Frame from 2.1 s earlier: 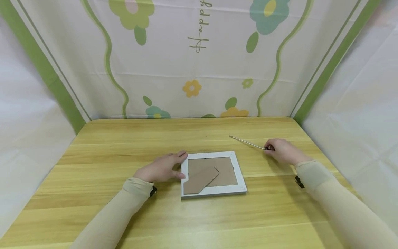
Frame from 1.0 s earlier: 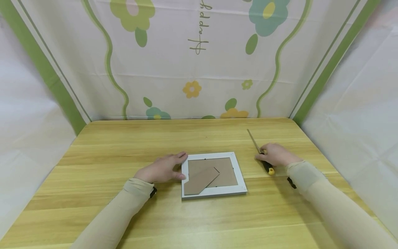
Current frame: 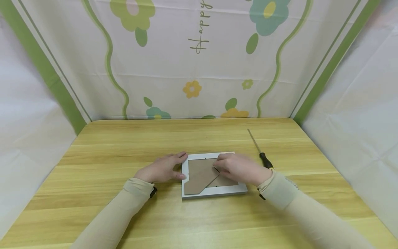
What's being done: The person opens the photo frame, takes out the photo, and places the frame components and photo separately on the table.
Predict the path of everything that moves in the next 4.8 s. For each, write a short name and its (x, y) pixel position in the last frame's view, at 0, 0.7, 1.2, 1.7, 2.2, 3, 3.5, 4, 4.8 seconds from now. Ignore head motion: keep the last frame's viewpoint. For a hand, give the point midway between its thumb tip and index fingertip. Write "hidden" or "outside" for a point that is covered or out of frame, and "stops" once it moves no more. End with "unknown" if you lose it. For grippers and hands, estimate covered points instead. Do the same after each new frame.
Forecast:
brown backing board with stand: (211, 174) (211, 173) (211, 174) (212, 171) (215, 163) (234, 128) (227, 129) (225, 132) (227, 139)
right hand: (218, 172) (211, 176) (205, 182) (207, 176) (216, 167) (234, 129) (227, 127) (224, 132) (225, 136)

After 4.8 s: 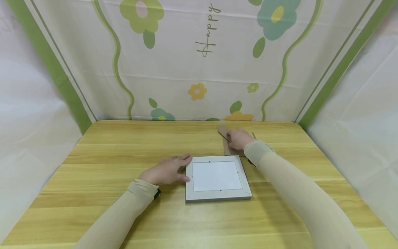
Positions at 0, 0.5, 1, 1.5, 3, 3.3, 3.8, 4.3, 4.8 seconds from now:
brown backing board with stand: (231, 142) (234, 143) (248, 144) stops
white photo with deer illustration: (216, 176) (216, 176) (216, 176) (218, 176) (215, 171) (215, 171) (219, 158) (218, 149) (210, 145)
right hand: (229, 139) (231, 138) (232, 171) (242, 187) (233, 179) (231, 177) (234, 158) (232, 156) (221, 153)

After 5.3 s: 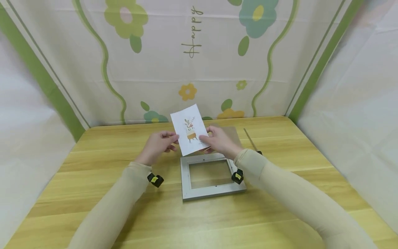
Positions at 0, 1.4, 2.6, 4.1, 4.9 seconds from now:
white photo with deer illustration: (190, 129) (197, 141) stops
left hand: (178, 137) (182, 163) (182, 163) (186, 164) (183, 167)
right hand: (199, 137) (210, 135) (210, 138) (235, 161) (230, 155)

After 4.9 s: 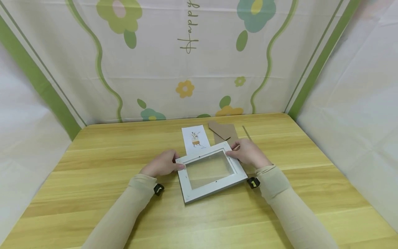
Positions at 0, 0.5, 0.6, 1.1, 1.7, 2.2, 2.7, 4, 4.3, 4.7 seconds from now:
rectangular photo frame: (210, 170) (208, 169) (207, 168) (206, 167) (207, 167) (205, 166) (204, 168) (203, 174) (205, 179) (204, 183)
clear plastic pane: (209, 170) (207, 169) (206, 168) (206, 167) (206, 167) (205, 166) (204, 168) (212, 145) (224, 124) (203, 117)
left hand: (181, 166) (180, 159) (180, 158) (182, 154) (183, 155) (183, 154) (185, 158) (183, 160) (184, 165) (183, 170)
right hand: (229, 153) (229, 152) (229, 152) (230, 152) (230, 151) (230, 146) (215, 161) (219, 140) (232, 114) (209, 112)

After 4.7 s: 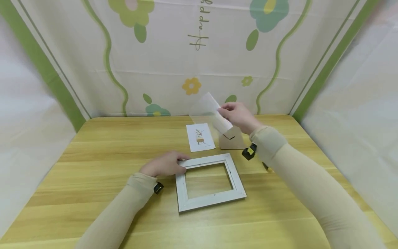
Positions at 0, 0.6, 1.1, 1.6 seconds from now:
clear plastic pane: (211, 115) (180, 132) (173, 136) (172, 140)
right hand: (217, 111) (185, 130) (184, 138) (182, 142)

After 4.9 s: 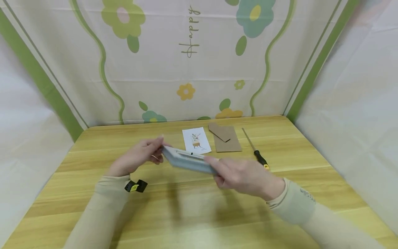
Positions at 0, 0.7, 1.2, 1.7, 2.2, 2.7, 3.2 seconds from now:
rectangular photo frame: (194, 160) (212, 151) (207, 168) (207, 176) (207, 180) stops
left hand: (167, 146) (183, 153) (183, 165) (185, 171) (189, 179) (188, 183) (188, 184)
right hand: (213, 167) (233, 140) (228, 154) (224, 163) (223, 167) stops

